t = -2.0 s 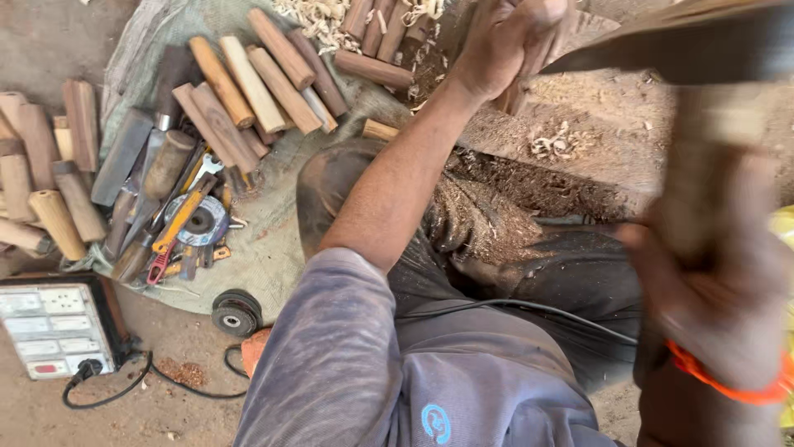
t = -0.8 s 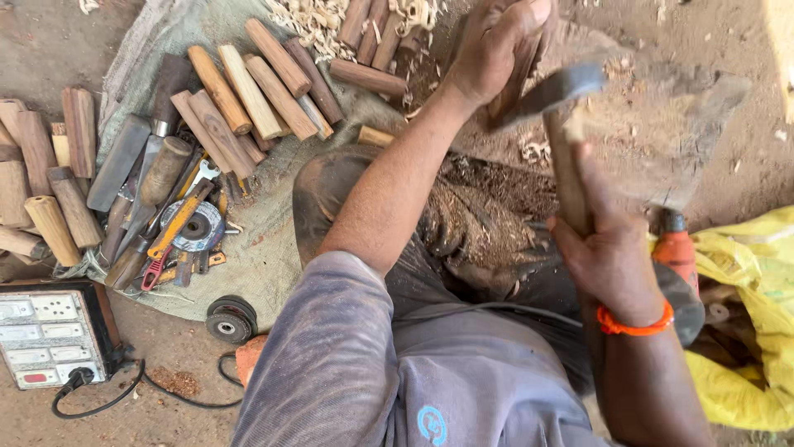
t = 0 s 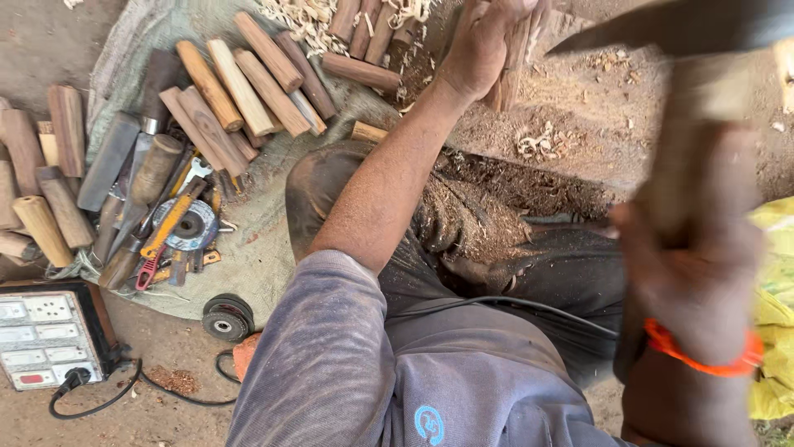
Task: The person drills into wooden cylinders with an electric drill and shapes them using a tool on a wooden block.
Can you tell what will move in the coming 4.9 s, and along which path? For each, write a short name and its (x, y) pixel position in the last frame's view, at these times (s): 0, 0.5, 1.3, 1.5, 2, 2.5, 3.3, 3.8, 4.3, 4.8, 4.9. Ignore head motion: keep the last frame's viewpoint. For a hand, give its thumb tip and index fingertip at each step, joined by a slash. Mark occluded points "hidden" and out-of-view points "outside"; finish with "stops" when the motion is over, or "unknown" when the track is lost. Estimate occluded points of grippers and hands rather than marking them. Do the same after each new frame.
adze with wooden handle: (689, 143) (650, 141) (651, 141) (563, 158) (575, 168) (742, 166) (615, 156) (644, 152) (677, 152) (663, 153) (634, 153)
left hand: (520, 5)/(532, 19) (526, 16)/(537, 24) outside/(521, 18) outside/(513, 23) outside/(514, 16) (525, 19)/(525, 39) outside/(533, 22) outside/(536, 16) outside/(529, 21) (537, 11)/(542, 27) (539, 8)/(537, 31)
right hand: (615, 213)/(692, 139) (596, 212)/(666, 136) (593, 213)/(664, 143) (554, 213)/(592, 139) (556, 216)/(596, 147) (648, 238)/(734, 162) (598, 226)/(654, 154) (598, 224)/(670, 145) (615, 224)/(704, 146) (604, 225)/(677, 148) (588, 222)/(647, 145)

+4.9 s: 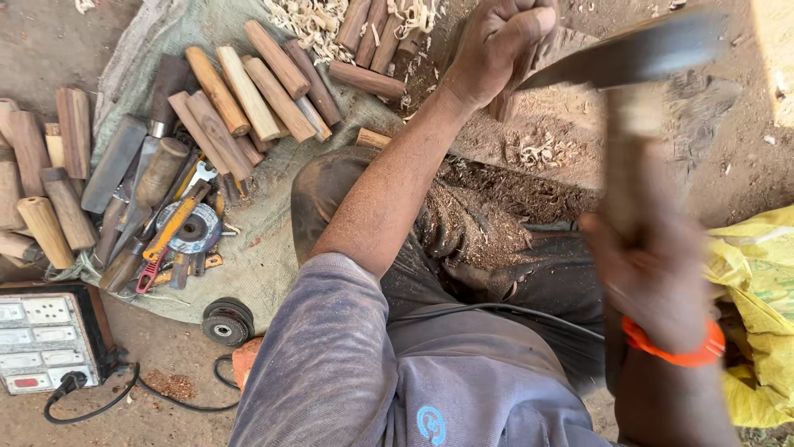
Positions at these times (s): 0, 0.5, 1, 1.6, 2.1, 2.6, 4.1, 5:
adze with wooden handle: (633, 155) (623, 155) (616, 154) (671, 158) (681, 155) (629, 170) (674, 147) (658, 153)
left hand: (540, 17)/(537, 39) (522, 13)/(532, 32) (540, 20)/(535, 38) (532, 12)/(536, 36) outside/(531, 19) (522, 5)/(518, 33) (514, 8)/(526, 34) (525, 22)/(527, 39)
right hand: (588, 224)/(645, 147) (591, 227)/(649, 149) (593, 229)/(656, 156) (612, 236)/(692, 156) (611, 227)/(694, 154) (581, 223)/(637, 154) (614, 223)/(690, 148) (603, 223)/(678, 143)

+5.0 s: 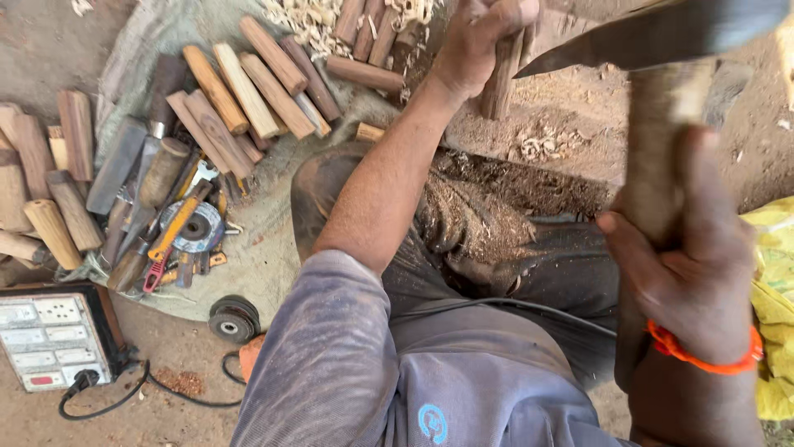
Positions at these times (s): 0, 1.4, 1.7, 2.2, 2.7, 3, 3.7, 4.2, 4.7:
adze with wooden handle: (661, 147) (652, 150) (611, 157) (598, 174) (601, 183) (583, 173) (682, 151) (593, 169) (684, 163)
brown wooden cylinder: (504, 66) (500, 62) (516, 54) (502, 52) (488, 38) (497, 46) (494, 57) (506, 54) (508, 66)
left hand: (525, 11)/(527, 29) outside/(517, 10) outside/(520, 1) outside outside outside outside/(512, 19) outside/(511, 12) (535, 8)/(532, 34)
right hand: (604, 219)/(681, 136) (590, 221)/(667, 143) (578, 221)/(634, 144) (568, 221)/(614, 155) (573, 228)/(625, 162) (569, 233)/(613, 159) (603, 220)/(701, 130) (567, 221)/(619, 148) (607, 233)/(701, 153)

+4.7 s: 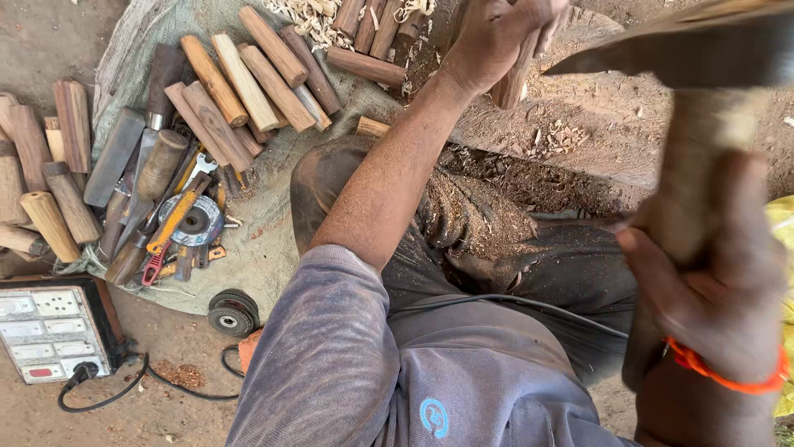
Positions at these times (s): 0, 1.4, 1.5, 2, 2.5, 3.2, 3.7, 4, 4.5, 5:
adze with wooden handle: (701, 161) (684, 144) (712, 156) (671, 165) (625, 154) (643, 142) (684, 145) (580, 153) (578, 156) (603, 154)
brown wooden cylinder: (519, 60) (503, 55) (505, 59) (510, 60) (512, 60) (510, 56) (521, 59) stops
left hand: outside/(544, 26) outside/(531, 36) outside/(527, 38) outside/(530, 29) outside/(528, 27) outside/(530, 21) (543, 12)/(560, 6) (537, 6)/(545, 31) (532, 3)/(538, 20) (527, 5)/(548, 7)
right hand: (618, 232)/(719, 151) (618, 220)/(709, 131) (621, 228)/(723, 143) (615, 239)/(704, 163) (581, 217)/(662, 131) (596, 220)/(671, 141) (617, 223)/(706, 150) (570, 205)/(611, 125) (566, 201)/(615, 121) (576, 202)/(624, 123)

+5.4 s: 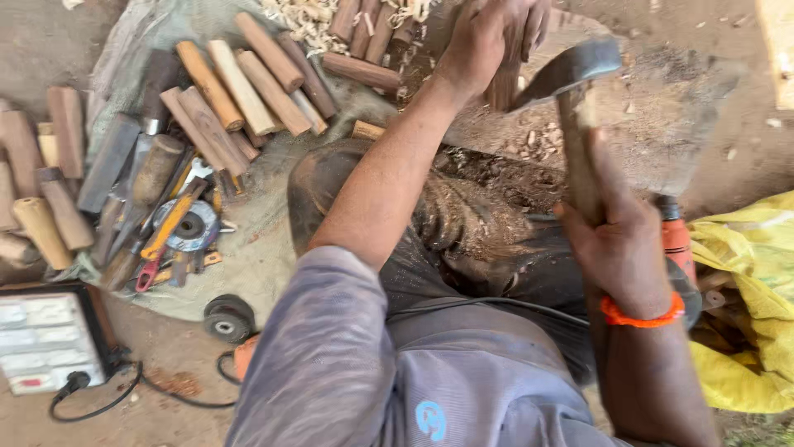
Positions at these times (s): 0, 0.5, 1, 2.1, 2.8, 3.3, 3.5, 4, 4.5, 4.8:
adze with wooden handle: (581, 149) (579, 153) (622, 143) (660, 154) (577, 166) (593, 157) (682, 153) (644, 153) (571, 155) (580, 164)
left hand: outside/(534, 24) outside/(530, 27) outside/(533, 34) outside/(530, 34) (537, 7)/(541, 19) (532, 5)/(542, 20) (522, 2)/(530, 31) outside/(528, 24) outside/(530, 17) outside/(530, 16)
right hand: (569, 207)/(612, 130) (560, 211)/(602, 134) (579, 209)/(634, 134) (600, 219)/(678, 145) (562, 219)/(604, 143) (572, 218)/(617, 139) (610, 225)/(688, 144) (591, 220)/(665, 143) (562, 216)/(607, 141) (563, 216)/(605, 140)

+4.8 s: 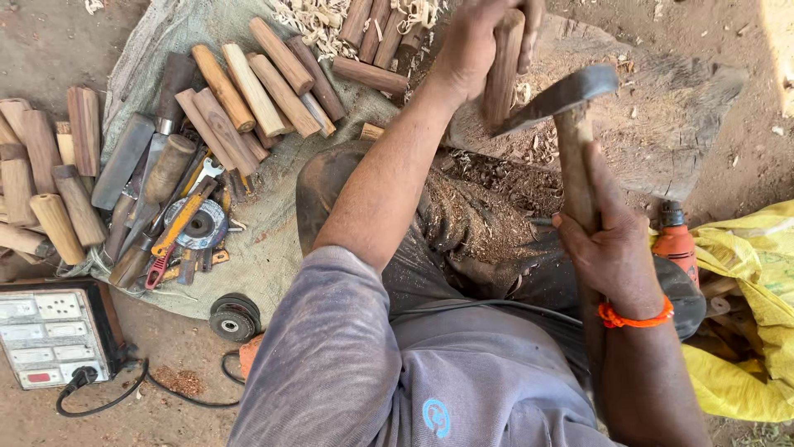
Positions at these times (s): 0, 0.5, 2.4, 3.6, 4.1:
adze with wooden handle: (577, 168) (573, 157) (569, 162) (582, 165) (630, 157)
left hand: outside/(527, 27) (531, 16)/(540, 18) (536, 10)/(524, 23) outside/(516, 25) (518, 4)/(530, 25)
right hand: (561, 219)/(600, 144) (569, 216)/(605, 138) (554, 210)/(590, 138) (566, 212)/(610, 144) (595, 227)/(654, 149)

